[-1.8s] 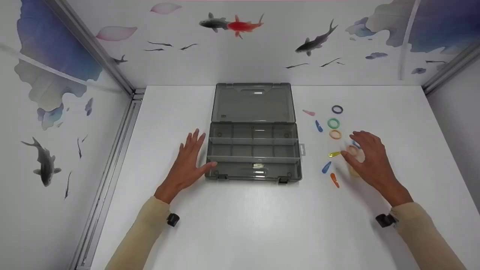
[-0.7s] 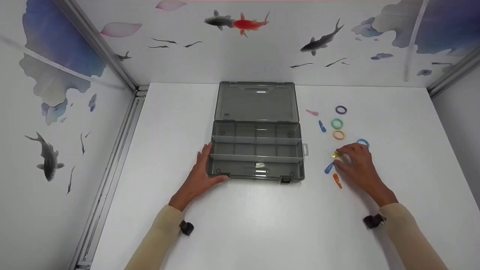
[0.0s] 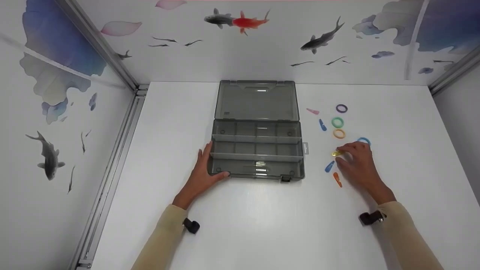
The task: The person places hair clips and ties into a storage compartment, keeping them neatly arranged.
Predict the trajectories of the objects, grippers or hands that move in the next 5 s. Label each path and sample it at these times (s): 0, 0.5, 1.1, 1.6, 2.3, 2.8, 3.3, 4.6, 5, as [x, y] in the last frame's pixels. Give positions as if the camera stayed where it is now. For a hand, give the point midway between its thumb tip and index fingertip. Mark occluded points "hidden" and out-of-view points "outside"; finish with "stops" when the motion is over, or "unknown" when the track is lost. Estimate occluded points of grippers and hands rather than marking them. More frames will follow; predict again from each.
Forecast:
yellow hair clip: [337, 154] [337, 152] [336, 152] [332, 149] [323, 142] [311, 136] [296, 134] [263, 130] [252, 131]
right hand: [340, 155] [340, 155] [340, 156] [337, 152] [327, 145] [315, 140] [301, 137] [269, 133] [258, 133]

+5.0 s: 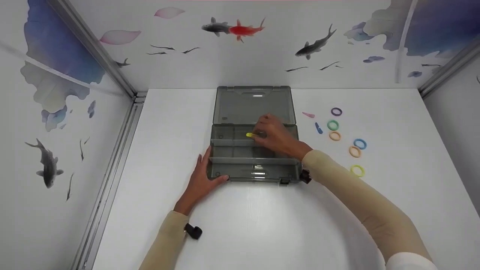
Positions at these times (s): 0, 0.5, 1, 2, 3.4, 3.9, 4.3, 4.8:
yellow hair clip: [251, 135] [244, 135] [230, 136] [222, 135] [224, 143] stops
right hand: [256, 137] [249, 137] [237, 137] [227, 136] [258, 133] [281, 133] [301, 132] [317, 142]

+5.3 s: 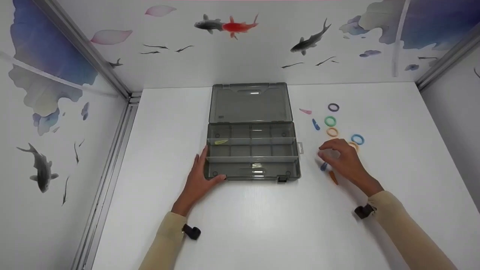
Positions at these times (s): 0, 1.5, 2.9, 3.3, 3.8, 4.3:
orange hair clip: [333, 177] [331, 173] [317, 156] [308, 150] [295, 143] [283, 140]
right hand: [322, 153] [334, 174] [321, 158] [312, 153] [298, 145] [286, 142]

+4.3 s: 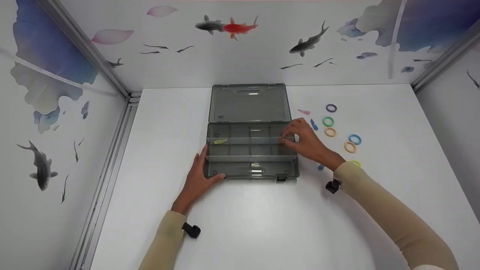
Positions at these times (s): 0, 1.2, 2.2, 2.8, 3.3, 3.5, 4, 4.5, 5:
orange hair clip: [282, 140] [253, 130] [227, 131] [222, 131] stops
right hand: [284, 141] [257, 132] [231, 133] [225, 133] [225, 132] [227, 131] [238, 129] [256, 129] [277, 131]

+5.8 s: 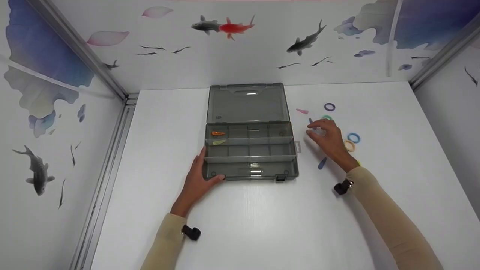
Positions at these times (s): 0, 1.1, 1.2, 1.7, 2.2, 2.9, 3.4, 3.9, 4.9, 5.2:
blue hair clip: [322, 164] [322, 164] [322, 164] [322, 164] [320, 162] [309, 150] [288, 144] [271, 137] [241, 132] [235, 132]
right hand: [310, 131] [327, 165] [326, 166] [326, 165] [324, 163] [312, 151] [291, 145] [274, 138] [244, 134] [238, 133]

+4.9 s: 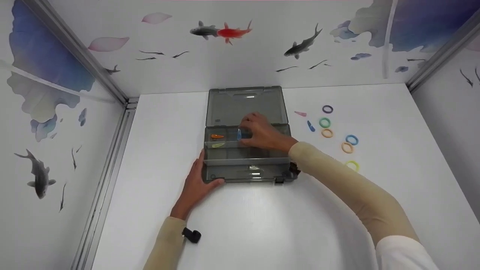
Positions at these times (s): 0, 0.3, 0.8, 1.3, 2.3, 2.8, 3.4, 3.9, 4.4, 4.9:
blue hair clip: [239, 135] [233, 134] [229, 133] [228, 132] [234, 140] stops
right hand: [243, 137] [237, 135] [233, 134] [232, 134] [262, 133] [282, 136] [315, 147] [338, 155] [348, 161] [352, 166]

